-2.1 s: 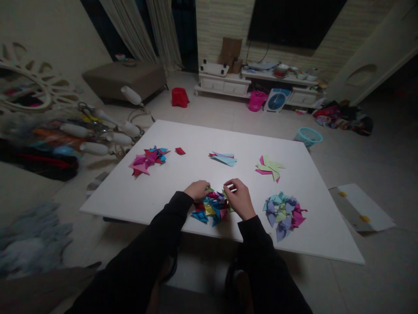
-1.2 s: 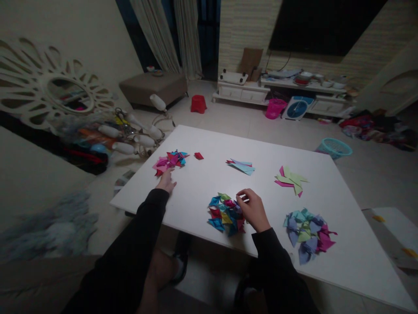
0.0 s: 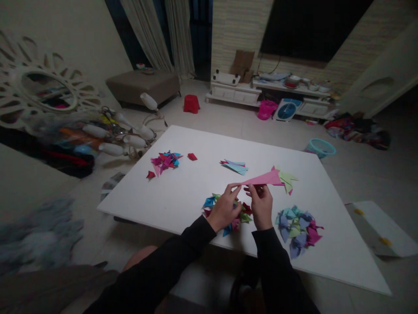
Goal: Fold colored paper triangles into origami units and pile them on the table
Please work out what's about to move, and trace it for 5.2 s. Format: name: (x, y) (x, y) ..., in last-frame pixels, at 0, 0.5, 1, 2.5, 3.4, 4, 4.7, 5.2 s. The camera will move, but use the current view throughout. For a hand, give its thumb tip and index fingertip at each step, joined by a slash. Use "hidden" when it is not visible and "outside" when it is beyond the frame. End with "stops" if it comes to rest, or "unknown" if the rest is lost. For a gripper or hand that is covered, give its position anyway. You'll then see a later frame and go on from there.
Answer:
pink paper airplane: (266, 179) (254, 180) (245, 175) (247, 175) (245, 175) (240, 175) (254, 181) (232, 188)
left hand: (239, 203)/(246, 186) (239, 194)/(240, 187) (240, 193)/(239, 190) (241, 199)/(238, 188) (241, 195)/(238, 187) (240, 194)/(235, 193) (242, 199)/(239, 195) (228, 190)/(225, 189)
right hand: (250, 184)/(251, 185) (245, 187)/(244, 191) (241, 186)/(241, 190) (242, 188)/(249, 183) (244, 188)/(250, 184) (241, 187)/(241, 189) (250, 185)/(253, 189) (253, 189)/(257, 185)

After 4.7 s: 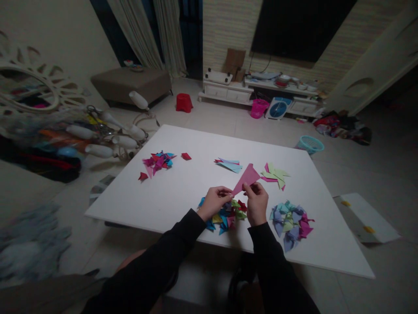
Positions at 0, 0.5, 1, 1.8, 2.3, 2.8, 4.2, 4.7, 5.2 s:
pink paper airplane: (248, 178) (233, 183) (220, 188) (229, 171) (224, 162) (229, 165) stops
magenta origami crane: (158, 161) (158, 161) (158, 161) (158, 161) (158, 161) (158, 161) (162, 169) (229, 185) (237, 180)
left hand: (237, 196)/(234, 193) (222, 188)/(220, 187) (218, 187)/(218, 186) (207, 190)/(208, 188) (206, 187)/(210, 184) (195, 178)/(199, 174) (182, 172)/(186, 167) (190, 176)/(190, 174) (226, 179)/(227, 175)
right hand: (245, 182)/(247, 186) (248, 186)/(252, 182) (226, 191)/(222, 189) (232, 173)/(231, 172) (226, 162)/(227, 165) (193, 165)/(191, 160) (155, 173)/(152, 172) (223, 190)/(228, 190) (235, 182)/(241, 180)

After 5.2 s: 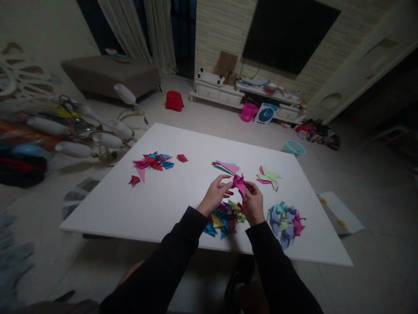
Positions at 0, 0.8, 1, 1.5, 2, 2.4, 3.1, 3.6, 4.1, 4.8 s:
magenta origami crane: (239, 183) (242, 187) (242, 186) (236, 188) (238, 190) (238, 190) (238, 190) (238, 190) (239, 192) (275, 224)
left hand: (233, 183)/(232, 179) (237, 187)/(234, 181) (237, 192)/(235, 186) (234, 188)/(234, 186) (234, 189)/(236, 188) (234, 189)/(236, 188) (234, 189)/(236, 188) (233, 188)/(236, 187) (233, 189)/(234, 188) (233, 193)/(233, 190)
right hand: (240, 186)/(244, 183) (242, 189)/(245, 185) (241, 189)/(245, 185) (244, 189)/(244, 184) (235, 193)/(237, 185) (236, 192)/(239, 186) (240, 189)/(241, 191) (241, 189)/(241, 191) (242, 191)/(242, 192) (279, 223)/(277, 223)

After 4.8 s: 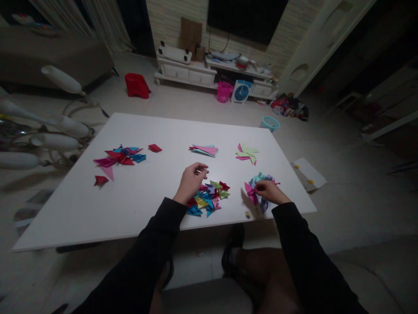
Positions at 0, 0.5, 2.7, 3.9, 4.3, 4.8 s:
magenta origami crane: (251, 193) (257, 197) stops
small red origami piece: (101, 181) (101, 181) hidden (206, 173) stops
left hand: (208, 172)/(208, 169) (209, 172)/(210, 170) (143, 162)/(141, 159) (199, 176)/(203, 177) (203, 178)/(205, 176) (204, 176)/(205, 176)
right hand: (256, 191)/(255, 192) (264, 193)/(258, 192) (215, 185)/(212, 186) (212, 173)/(209, 168) (213, 176)/(210, 177) (213, 175)/(210, 176)

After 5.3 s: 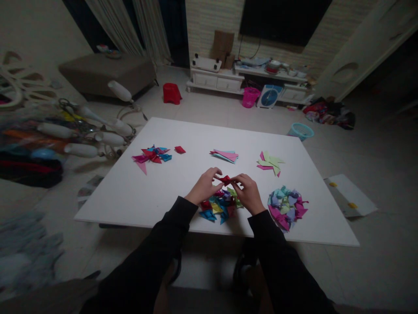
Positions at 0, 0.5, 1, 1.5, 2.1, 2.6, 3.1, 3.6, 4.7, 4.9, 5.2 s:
small red origami piece: (226, 181) (226, 180) (225, 181) (227, 182) (227, 183) (227, 184) (227, 184) (226, 184) (225, 184) (230, 182) (241, 184)
right hand: (232, 182)/(229, 183) (232, 182)/(229, 183) (229, 184)/(229, 182) (228, 185)/(228, 186) (229, 185)/(228, 187) (230, 185)/(228, 187) (229, 185)/(228, 187) (230, 185)/(229, 187) (230, 185)/(228, 187) (235, 183)/(234, 185) (245, 183)/(245, 185)

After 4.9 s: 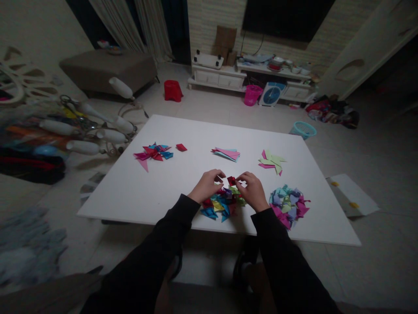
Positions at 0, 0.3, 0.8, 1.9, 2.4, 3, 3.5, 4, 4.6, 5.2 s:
small red origami piece: (232, 181) (243, 183) (241, 186) (237, 188) (239, 187) (240, 187) (242, 189) (237, 187) hidden hidden
small red origami piece: (181, 147) (181, 147) (181, 147) (181, 147) (185, 146) (199, 152) hidden hidden (229, 177) (234, 177)
left hand: (222, 184)/(226, 180) (220, 184)/(224, 179) (219, 182)/(223, 178) (179, 171)/(177, 167) (185, 156)/(184, 145) (195, 156)/(195, 154) (215, 183)/(217, 181) (216, 176)/(218, 174) (228, 177)/(226, 174) (231, 178)/(230, 176)
right hand: (237, 181)/(236, 184) (247, 181)/(247, 184) (243, 183)/(244, 185) (238, 184)/(240, 185) (241, 182)/(241, 185) (244, 180)/(243, 182) (250, 185)/(248, 184) (241, 188)/(240, 188) (230, 182)/(227, 183) (235, 181)/(234, 179)

